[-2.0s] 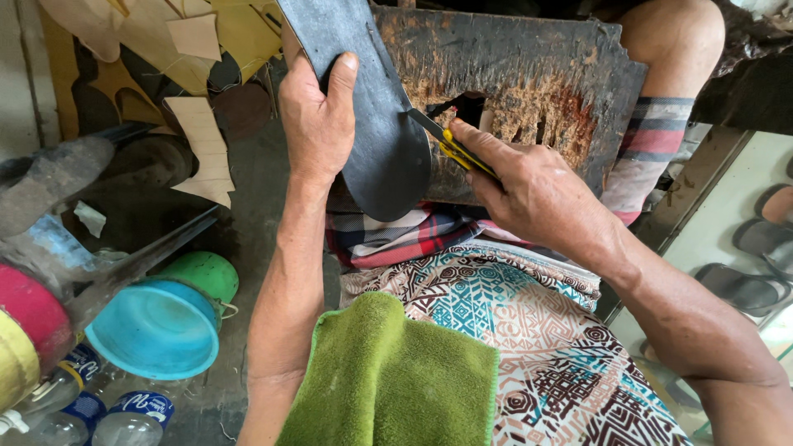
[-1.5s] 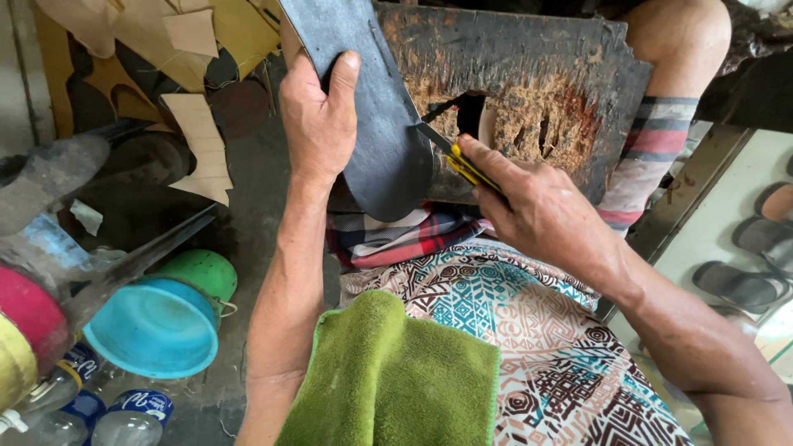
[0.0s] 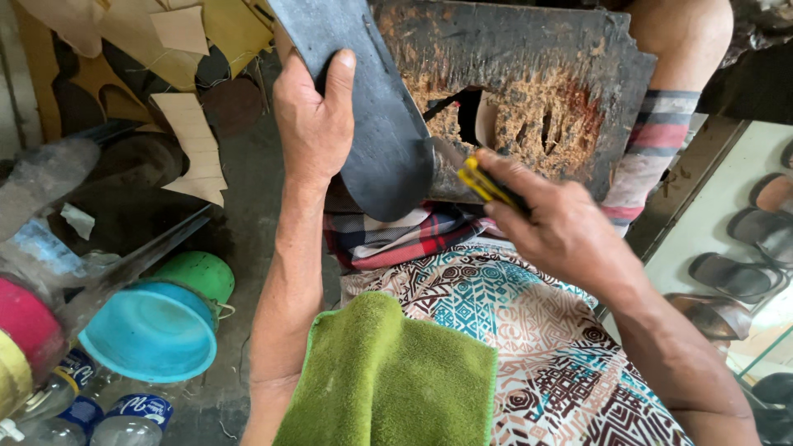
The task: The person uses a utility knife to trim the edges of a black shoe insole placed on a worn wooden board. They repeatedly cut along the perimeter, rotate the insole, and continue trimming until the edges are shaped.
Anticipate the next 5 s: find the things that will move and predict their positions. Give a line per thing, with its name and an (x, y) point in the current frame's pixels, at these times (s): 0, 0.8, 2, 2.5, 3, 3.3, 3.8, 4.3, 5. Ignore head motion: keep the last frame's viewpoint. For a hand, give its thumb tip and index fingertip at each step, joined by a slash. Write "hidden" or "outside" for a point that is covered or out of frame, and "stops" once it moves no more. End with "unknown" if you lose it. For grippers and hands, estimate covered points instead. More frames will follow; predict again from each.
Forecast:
yellow and black utility knife: (488, 186) (469, 144) (474, 150) (476, 158) (482, 174) (483, 176) (486, 178) (486, 190) (477, 141)
right hand: (495, 211)/(481, 150) (475, 170)/(460, 110) (485, 174)/(462, 114) (485, 180)/(464, 122) (485, 195)/(470, 135) (485, 200)/(472, 141) (491, 200)/(474, 144) (485, 215)/(478, 157) (487, 170)/(472, 106)

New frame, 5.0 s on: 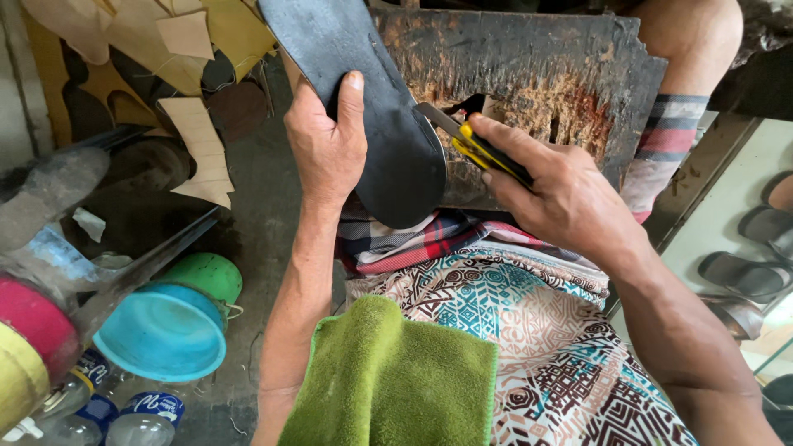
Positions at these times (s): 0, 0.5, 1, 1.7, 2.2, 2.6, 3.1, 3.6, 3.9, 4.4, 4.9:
black shoe insole: (370, 94) (371, 95) (374, 94) (376, 95) (399, 100) (428, 111) (430, 120) (436, 121) stops
yellow and black utility knife: (483, 150) (480, 154) (483, 159) (494, 174) (516, 184) (524, 220) (531, 224) (526, 224) (521, 224) (528, 225) (521, 221)
left hand: (352, 78)/(337, 66) (353, 77)/(341, 78) (357, 76)/(344, 78) (358, 79)/(345, 75) (389, 102)/(334, 73) (424, 134)/(423, 119) (423, 143)/(424, 121) stops
right hand: (493, 179)/(478, 115) (490, 182)/(472, 121) (494, 183)/(472, 128) (503, 197)/(478, 147) (519, 211)/(507, 151) (527, 241)/(507, 191) (545, 246)/(513, 196) (536, 240)/(500, 197) (529, 241)/(491, 200) (540, 246)/(504, 198) (529, 237)/(490, 195)

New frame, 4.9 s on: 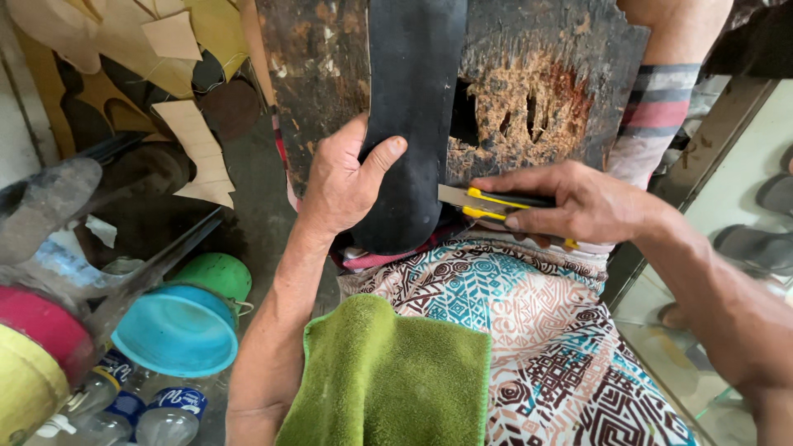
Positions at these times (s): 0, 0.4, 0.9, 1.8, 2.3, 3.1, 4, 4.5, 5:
black shoe insole: (411, 109) (409, 108) (413, 113) (412, 114) (404, 112) (407, 115) (373, 111) (370, 146) (389, 158)
yellow and black utility knife: (504, 209) (492, 208) (511, 217) (510, 218) (513, 217) (503, 219) (553, 196) (532, 205) (540, 211)
left hand: (397, 140)/(397, 111) (398, 130)/(398, 126) (402, 142)/(400, 111) (399, 143)/(395, 110) (394, 137)/(390, 102) (396, 142)/(394, 114) (375, 142)/(364, 92) (384, 185)/(382, 148) (389, 165)/(394, 170)
right hand: (511, 226)/(472, 184) (499, 215)/(462, 183) (523, 233)/(486, 194) (517, 233)/(481, 193) (525, 231)/(484, 192) (510, 233)/(471, 193) (572, 225)/(553, 170) (540, 233)/(520, 209) (549, 231)/(533, 193)

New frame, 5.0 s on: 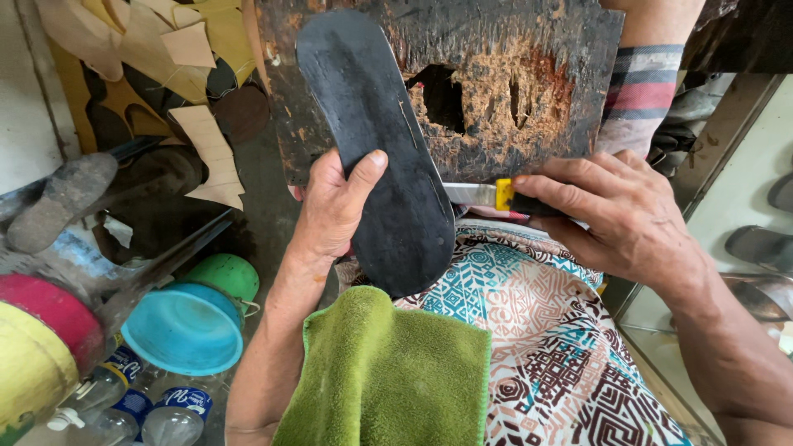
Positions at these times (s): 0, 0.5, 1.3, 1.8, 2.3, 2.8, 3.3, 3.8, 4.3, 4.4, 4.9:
black shoe insole: (379, 149) (384, 150) (394, 156) (404, 150) (405, 151) (393, 153) (399, 163) (399, 161) (393, 158) (394, 159) (402, 160)
yellow and black utility knife: (525, 198) (523, 210) (516, 197) (509, 203) (526, 210) (501, 196) (495, 202) (510, 206) (487, 191) (485, 191) (503, 205)
left hand: (378, 155)/(385, 161) (385, 156)/(384, 168) (407, 169)/(405, 157) (416, 169)/(414, 143) (413, 169)/(408, 143) (402, 166)/(401, 158) (407, 170)/(404, 159) (407, 169)/(408, 157) (403, 167)/(407, 157) (403, 168)/(406, 157) (410, 169)/(409, 159)
right hand: (535, 218)/(518, 180) (533, 228)/(515, 188) (529, 209)/(508, 180) (524, 217)/(504, 184) (535, 229)/(522, 190) (511, 211)/(494, 176) (501, 218)/(488, 185) (520, 223)/(508, 189) (495, 205)/(479, 174) (485, 202)/(476, 173) (512, 219)/(500, 188)

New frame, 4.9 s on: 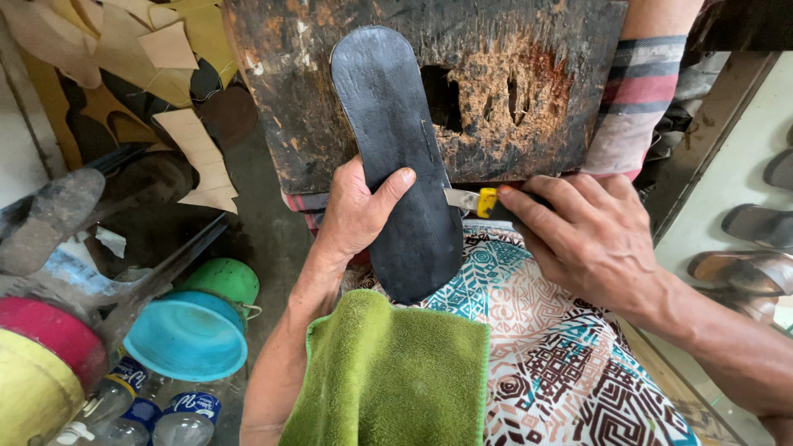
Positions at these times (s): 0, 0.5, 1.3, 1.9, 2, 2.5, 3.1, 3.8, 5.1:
black shoe insole: (399, 164) (398, 161) (404, 131) (435, 172) (439, 175) (443, 171) (379, 148) (395, 160) (402, 170)
yellow and black utility knife: (506, 206) (550, 199) (534, 146) (515, 152) (510, 155) (511, 147) (526, 209) (517, 209) (492, 205)
left hand: (408, 173)/(406, 161) (407, 172)/(406, 165) (422, 164)/(429, 140) (476, 175)/(489, 155) (475, 177)/(486, 161) (454, 168)/(470, 152) (390, 165)/(394, 155) (404, 177)/(405, 169) (407, 177)/(405, 181)
right hand: (515, 219)/(502, 189) (560, 215)/(556, 178) (485, 205)/(486, 167) (493, 219)/(477, 176) (496, 227)/(478, 183) (499, 210)/(477, 168) (516, 234)/(509, 170) (513, 230)/(502, 173) (488, 224)/(486, 171)

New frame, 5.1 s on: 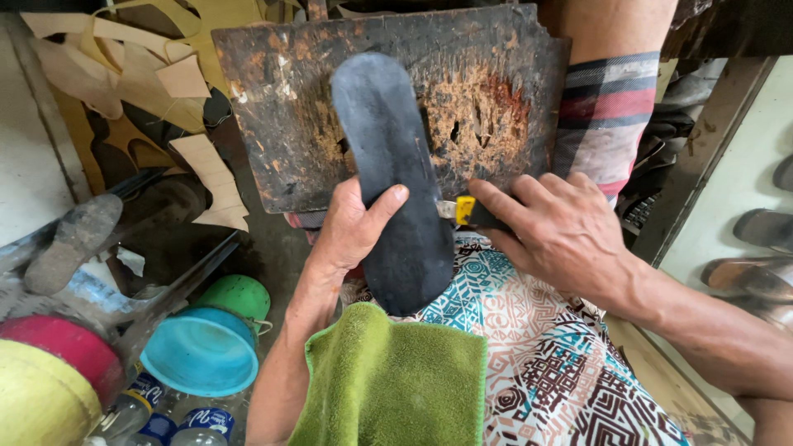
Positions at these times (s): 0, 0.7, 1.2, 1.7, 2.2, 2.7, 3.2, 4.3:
black shoe insole: (396, 183) (386, 174) (389, 175) (388, 176) (383, 179) (324, 163) (300, 129) (360, 130)
yellow and black utility knife: (483, 214) (511, 248) (512, 251) (516, 248) (534, 238) outside hidden hidden
left hand: (401, 190)/(401, 194) (393, 182)/(395, 187) (397, 186)/(391, 200) (393, 187)/(391, 196) (387, 186)/(387, 183) (325, 174)/(331, 151) (315, 158)/(316, 140) (345, 162)/(345, 150)
right hand: (480, 233)/(476, 183) (507, 243)/(493, 243) (501, 245)/(489, 246) (487, 243)/(468, 242) (521, 230)/(503, 214) outside unknown

